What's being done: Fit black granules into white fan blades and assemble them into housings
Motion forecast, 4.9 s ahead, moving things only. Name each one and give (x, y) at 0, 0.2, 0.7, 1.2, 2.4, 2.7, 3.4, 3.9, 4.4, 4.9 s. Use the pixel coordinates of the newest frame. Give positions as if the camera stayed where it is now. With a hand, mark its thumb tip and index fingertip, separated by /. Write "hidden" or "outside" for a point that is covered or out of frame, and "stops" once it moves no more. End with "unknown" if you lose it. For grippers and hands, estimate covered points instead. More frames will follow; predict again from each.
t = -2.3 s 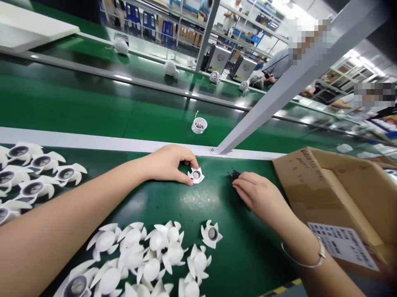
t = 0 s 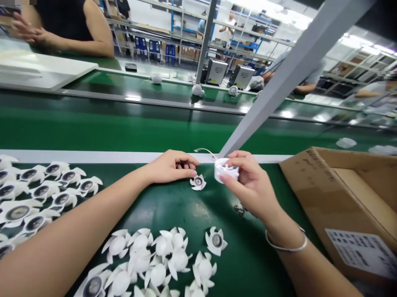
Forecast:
white fan blade: (216, 240) (216, 240) (216, 240) (216, 240) (202, 199) stops
white round housing with wire: (226, 170) (207, 179) (201, 179) (23, 129) stops
left hand: (197, 176)/(199, 167) (196, 166)/(197, 165) (202, 176)/(199, 170) (188, 145)/(188, 138) (202, 211)/(206, 188) (197, 209)/(207, 186) (199, 213)/(205, 186) (199, 216)/(205, 188) stops
right hand: (222, 176)/(224, 169) (202, 191)/(202, 181) (201, 187)/(196, 181) (226, 168)/(223, 155) (221, 193)/(221, 196) (202, 200)/(206, 203) (227, 178)/(220, 175) (218, 188)/(208, 189) (216, 189)/(208, 192) (212, 193)/(206, 197)

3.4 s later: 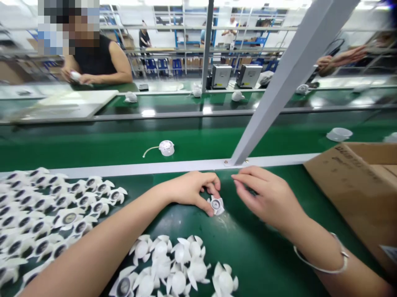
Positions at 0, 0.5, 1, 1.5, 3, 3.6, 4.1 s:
white round housing with wire: (339, 134) (339, 134) (339, 134) (339, 134) (280, 136) (234, 197) (213, 200)
left hand: (214, 219)/(219, 193) (215, 223)/(219, 195) (216, 223)/(220, 195) (216, 223)/(220, 195) (214, 218)/(218, 194) (211, 169)/(210, 167) (217, 201)/(211, 190)
right hand: (240, 183)/(233, 181) (232, 194)/(222, 195) (231, 195)/(223, 199) (227, 199)/(221, 204) (282, 144)/(284, 127) (240, 210)/(241, 201) (219, 212)/(215, 207)

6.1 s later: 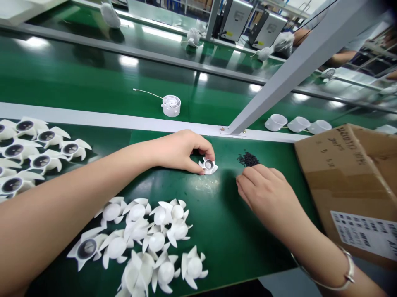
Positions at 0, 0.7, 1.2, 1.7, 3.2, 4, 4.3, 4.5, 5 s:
white fan blade: (178, 211) (178, 211) (178, 211) (178, 211) (203, 190) (202, 172) stops
white round housing with wire: (276, 122) (276, 122) (262, 117) (283, 151) (79, 96) stops
white round housing with wire: (298, 125) (298, 125) (298, 125) (298, 125) (298, 125) (298, 125) (298, 125) (298, 125) (186, 101)
left hand: (202, 172)/(213, 163) (202, 172)/(210, 152) (201, 173)/(208, 152) (213, 153)/(212, 143) (202, 192)/(210, 191) (197, 176)/(212, 154) (194, 174)/(210, 154) (195, 176)/(210, 153) (195, 178)/(205, 161)
right hand: (242, 182)/(245, 190) (211, 166)/(209, 169) (259, 130)/(250, 113) (272, 170)/(269, 162) (260, 202)/(255, 201) (211, 173)/(212, 179) (206, 172)/(209, 177) (212, 181)/(211, 188) (192, 107)/(177, 103)

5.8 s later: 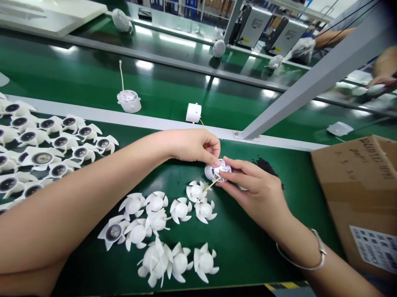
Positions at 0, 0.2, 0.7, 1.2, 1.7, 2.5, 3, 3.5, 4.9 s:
white fan blade: (197, 191) (197, 191) (202, 192) (210, 161) (206, 172) (205, 171) (213, 163) (213, 161) hidden
white round housing with wire: (218, 171) (218, 172) (232, 119) stops
white round housing with wire: (194, 113) (194, 113) (194, 113) (194, 113) (194, 113) (194, 113) (194, 113) (67, 58) (216, 158)
left hand: (219, 166)/(212, 162) (219, 168)/(209, 163) (196, 203)/(206, 194) (213, 168)/(214, 173) (202, 188)/(220, 163) (199, 182)/(212, 161) (207, 174)/(219, 157) (206, 173)/(215, 160) (218, 148)/(213, 148)
right hand: (223, 180)/(219, 174) (220, 182)/(218, 175) (277, 194)/(272, 193) (266, 207)/(261, 208) (254, 193)/(255, 199) (207, 172)/(208, 174) (162, 102)/(153, 98) (79, 84)/(45, 62) (221, 166)/(219, 158)

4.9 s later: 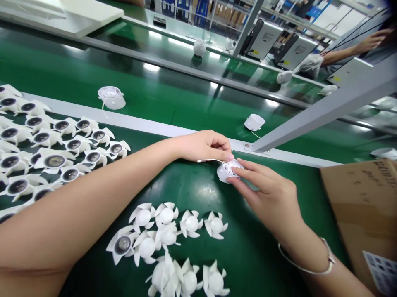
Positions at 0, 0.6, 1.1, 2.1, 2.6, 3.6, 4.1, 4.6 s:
white fan blade: (191, 224) (191, 224) (191, 224) (205, 212) (232, 210) (224, 187) (229, 185) hidden
white round housing with wire: (229, 171) (238, 164) (228, 165) (127, 97) stops
white round housing with wire: (254, 122) (254, 122) (254, 122) (254, 122) (254, 122) (254, 122) (254, 122) (124, 82)
left hand: (234, 162)/(227, 161) (224, 184)/(242, 152) (231, 168)/(231, 148) (202, 207)/(208, 203) (232, 214)/(235, 213) (223, 196)/(225, 188) (224, 194)/(232, 183) unknown
right hand: (235, 180)/(233, 172) (242, 172)/(242, 166) (231, 175)/(227, 168) (283, 223)/(278, 220) (277, 215)/(278, 223) (229, 189)/(231, 194) (230, 136)/(223, 135) (116, 77)/(127, 80)

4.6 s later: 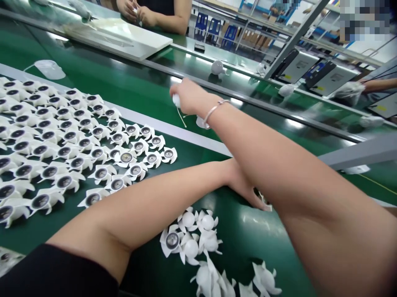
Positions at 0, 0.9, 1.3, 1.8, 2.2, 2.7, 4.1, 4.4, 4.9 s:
white fan blade: (266, 280) (266, 280) (266, 280) (268, 276) (272, 219) (264, 197) (262, 194) (270, 196) hidden
white round housing with wire: (177, 97) (288, 197) (263, 165) (232, 126) stops
white round housing with wire: (357, 169) (357, 169) (357, 169) (357, 169) (357, 169) (357, 169) (269, 126) (305, 195) (275, 196)
right hand: (176, 94)/(182, 96) (278, 205)/(276, 198) (292, 193)/(286, 181) (320, 239)/(314, 237) (308, 235)/(306, 241) (303, 219)/(301, 223) (264, 130)/(274, 116) (307, 205)/(310, 185) (278, 208)/(277, 199)

